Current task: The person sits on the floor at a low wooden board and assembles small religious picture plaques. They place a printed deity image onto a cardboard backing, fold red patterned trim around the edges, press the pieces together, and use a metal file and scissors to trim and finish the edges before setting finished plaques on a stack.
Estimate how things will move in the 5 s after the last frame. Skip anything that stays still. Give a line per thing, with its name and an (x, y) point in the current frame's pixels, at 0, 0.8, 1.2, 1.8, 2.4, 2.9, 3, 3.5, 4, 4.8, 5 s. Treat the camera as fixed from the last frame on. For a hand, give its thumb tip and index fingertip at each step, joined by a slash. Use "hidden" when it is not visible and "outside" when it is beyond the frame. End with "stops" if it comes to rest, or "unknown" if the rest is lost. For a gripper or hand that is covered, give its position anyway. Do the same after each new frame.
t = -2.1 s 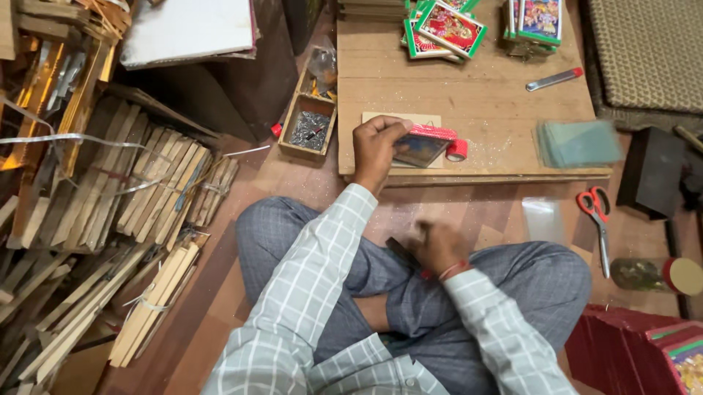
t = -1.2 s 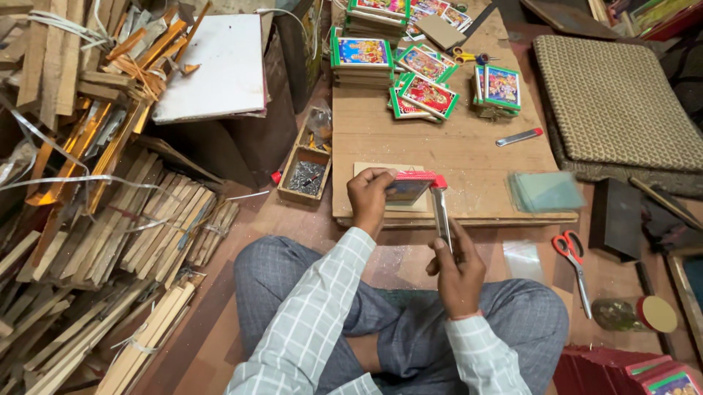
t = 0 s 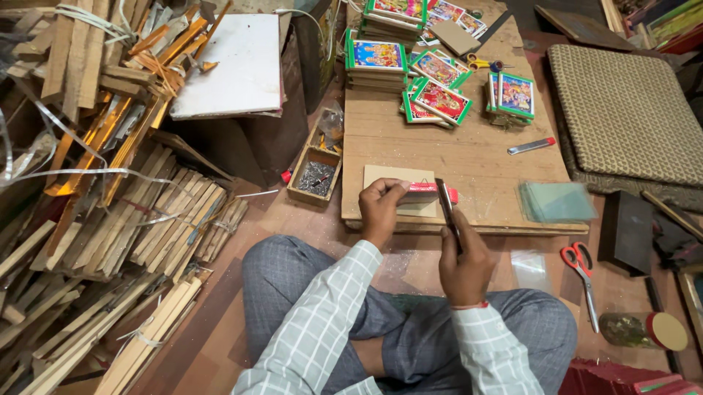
utility knife with blue and red handle: (448, 213) (427, 218) (430, 249) (397, 306) stops
left hand: (405, 184)/(405, 186) (404, 184)/(405, 187) (404, 185)/(405, 188) (402, 181)/(402, 187) (402, 176)/(384, 167) (411, 190)/(413, 179) (410, 193)/(407, 183) (407, 191)/(404, 183) (407, 194)/(406, 178) (407, 191)/(424, 176) (405, 190)/(424, 174)
right hand: (445, 228)/(454, 210) (426, 237)/(434, 216) (420, 260)/(427, 247) (432, 210)/(431, 196) (430, 188)/(431, 186) (429, 192)/(429, 184) (430, 195)/(429, 187) (432, 195)/(438, 176) (388, 226)/(402, 221) (388, 240)/(397, 226) (381, 243)/(397, 227)

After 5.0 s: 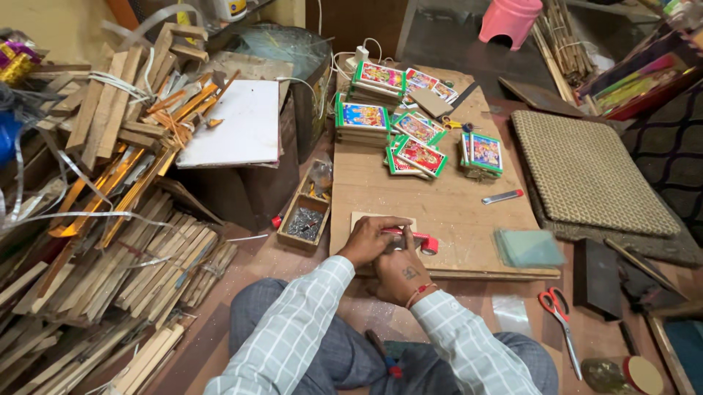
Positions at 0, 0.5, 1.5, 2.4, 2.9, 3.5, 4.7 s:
deity picture plaque with red trim: (398, 236) (404, 241) (402, 243) (404, 248) (397, 243) (402, 245) (381, 257)
small roll of red tape: (429, 246) (429, 246) (429, 246) hidden hidden hidden (400, 302)
left hand: (390, 237)/(407, 222) (394, 239)/(400, 213) (399, 239)/(392, 224) (404, 226)/(403, 229) (395, 238)/(395, 217) (398, 239)/(395, 235) (402, 304)/(392, 298)
right hand: (368, 288)/(382, 273) (396, 260)/(400, 262) (417, 241)/(426, 223) (411, 240)/(415, 241) (421, 243)/(406, 232) (423, 250)/(416, 236) (408, 275)/(401, 275)

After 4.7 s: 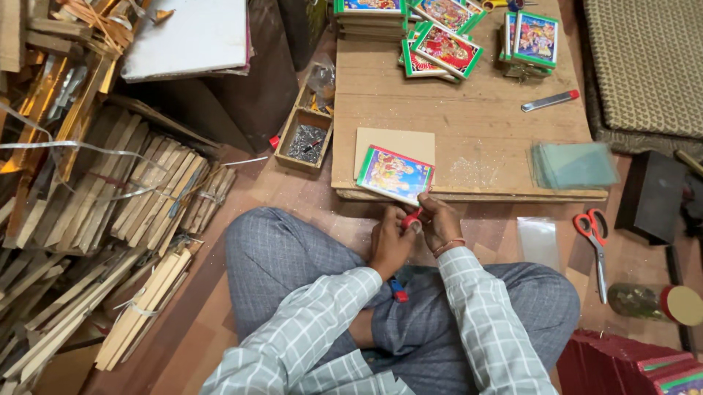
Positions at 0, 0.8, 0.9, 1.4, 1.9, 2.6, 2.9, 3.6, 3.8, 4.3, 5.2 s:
deity picture plaque with red trim: (394, 174) (395, 180) (394, 180) (398, 181) (401, 183) (402, 186) (402, 187) (400, 189) (401, 188) (404, 186) (405, 160)
small roll of red tape: (412, 223) (374, 217) (352, 208) hidden hidden hidden hidden hidden hidden hidden hidden
left hand: (415, 225)/(404, 218) (382, 215)/(377, 218) (361, 211)/(349, 212) (364, 200)/(355, 195) (369, 203)/(361, 200) (369, 204)/(363, 207) (370, 205)/(363, 208) (368, 210)/(363, 214) (368, 209)/(365, 214) (372, 209)/(370, 213) (373, 176)/(362, 158)
right hand: (424, 194)/(417, 194) (421, 195)/(423, 200) (423, 196)/(423, 200) (438, 204)/(437, 196) (433, 210)/(437, 205) (435, 210)/(438, 204) (434, 211)/(437, 205) (438, 207)/(440, 197) (424, 200)/(439, 195) (417, 201)/(441, 191) (431, 188)/(432, 183)

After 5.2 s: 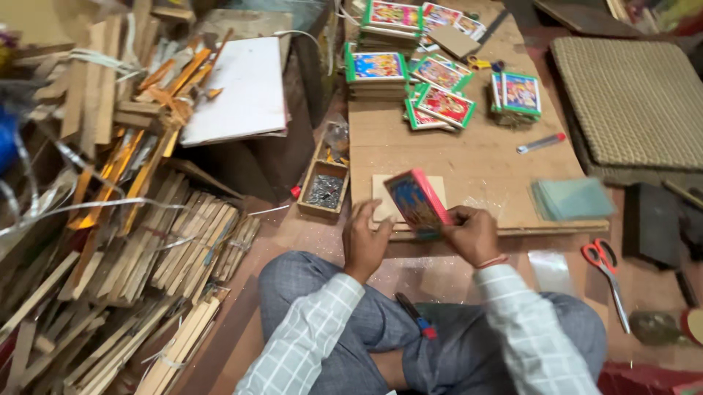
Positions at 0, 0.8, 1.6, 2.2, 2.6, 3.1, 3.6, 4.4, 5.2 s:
deity picture plaque with red trim: (416, 203) (427, 215) (409, 213) (413, 213) (400, 212) (401, 217) (417, 210) (403, 214) (410, 209)
left hand: (390, 218)/(379, 203) (419, 199)/(416, 203) (388, 201)/(387, 200) (389, 196)/(388, 203) (391, 196)/(390, 203) (390, 208)/(392, 194) (381, 208)/(394, 193) (439, 211)/(437, 204) (383, 195)/(382, 188)
right hand: (443, 227)/(443, 222) (438, 214)/(443, 213) (436, 208)/(439, 212) (439, 204)/(443, 208) (414, 232)/(408, 208) (414, 213)/(407, 204) (449, 198)/(454, 188) (450, 205)/(446, 203) (437, 208)/(435, 202)

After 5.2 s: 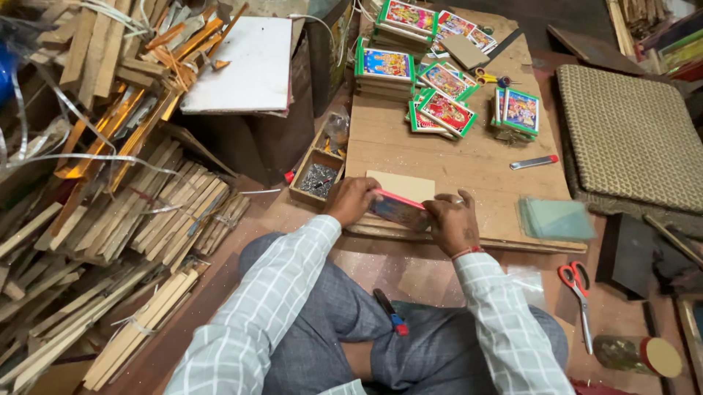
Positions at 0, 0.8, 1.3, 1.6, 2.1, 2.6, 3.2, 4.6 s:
small roll of red tape: hidden (411, 261) (369, 250) hidden hidden hidden hidden hidden
left hand: (375, 192)/(376, 185) (409, 287)/(412, 267) (374, 252)/(366, 251) (376, 250)/(368, 245) (382, 247)/(377, 243) (382, 245)/(376, 244) (382, 245)/(377, 246) (385, 249)/(385, 251)
right hand: (426, 212)/(425, 205) (420, 237)/(416, 237) (418, 238)/(422, 246) (425, 238)/(422, 242) (421, 256)/(425, 251) (422, 256)/(424, 252) (423, 254)/(427, 246) (429, 244)/(432, 239)

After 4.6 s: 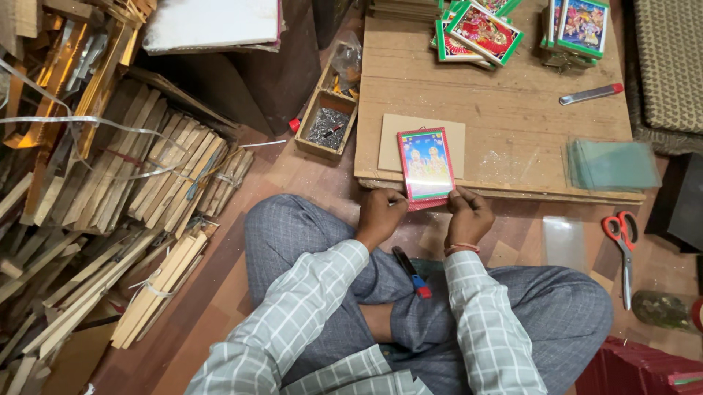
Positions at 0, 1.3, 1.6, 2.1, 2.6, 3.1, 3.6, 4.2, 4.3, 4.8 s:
deity picture plaque with red trim: (426, 167) (434, 164) (436, 163) (438, 164) (438, 163) (437, 165) (443, 164) (476, 183) (473, 180) (445, 151)
small roll of red tape: hidden hidden hidden hidden hidden (390, 169) (393, 154) (386, 150) (386, 150) hidden
utility knife with blue and red handle: (412, 272) (451, 251) (442, 251) (430, 230) (429, 228) (406, 266) (412, 273) (419, 282) stops
left hand: (405, 200)/(405, 202) (411, 196)/(412, 199) (414, 196)/(414, 198) (416, 197)/(419, 199) (416, 199)/(419, 200) (396, 172)/(388, 142) (398, 158)/(390, 129) (409, 171)/(420, 171) (407, 173)/(419, 172) (435, 134)/(432, 134)
right hand: (454, 193)/(457, 187) (469, 248)/(451, 235) (445, 248)/(442, 240) (435, 245)/(439, 224) (432, 244)/(433, 220) (411, 259)/(423, 242) (436, 193)/(435, 190) (525, 209)/(516, 204) (523, 198)/(515, 194) (475, 149)/(474, 138)

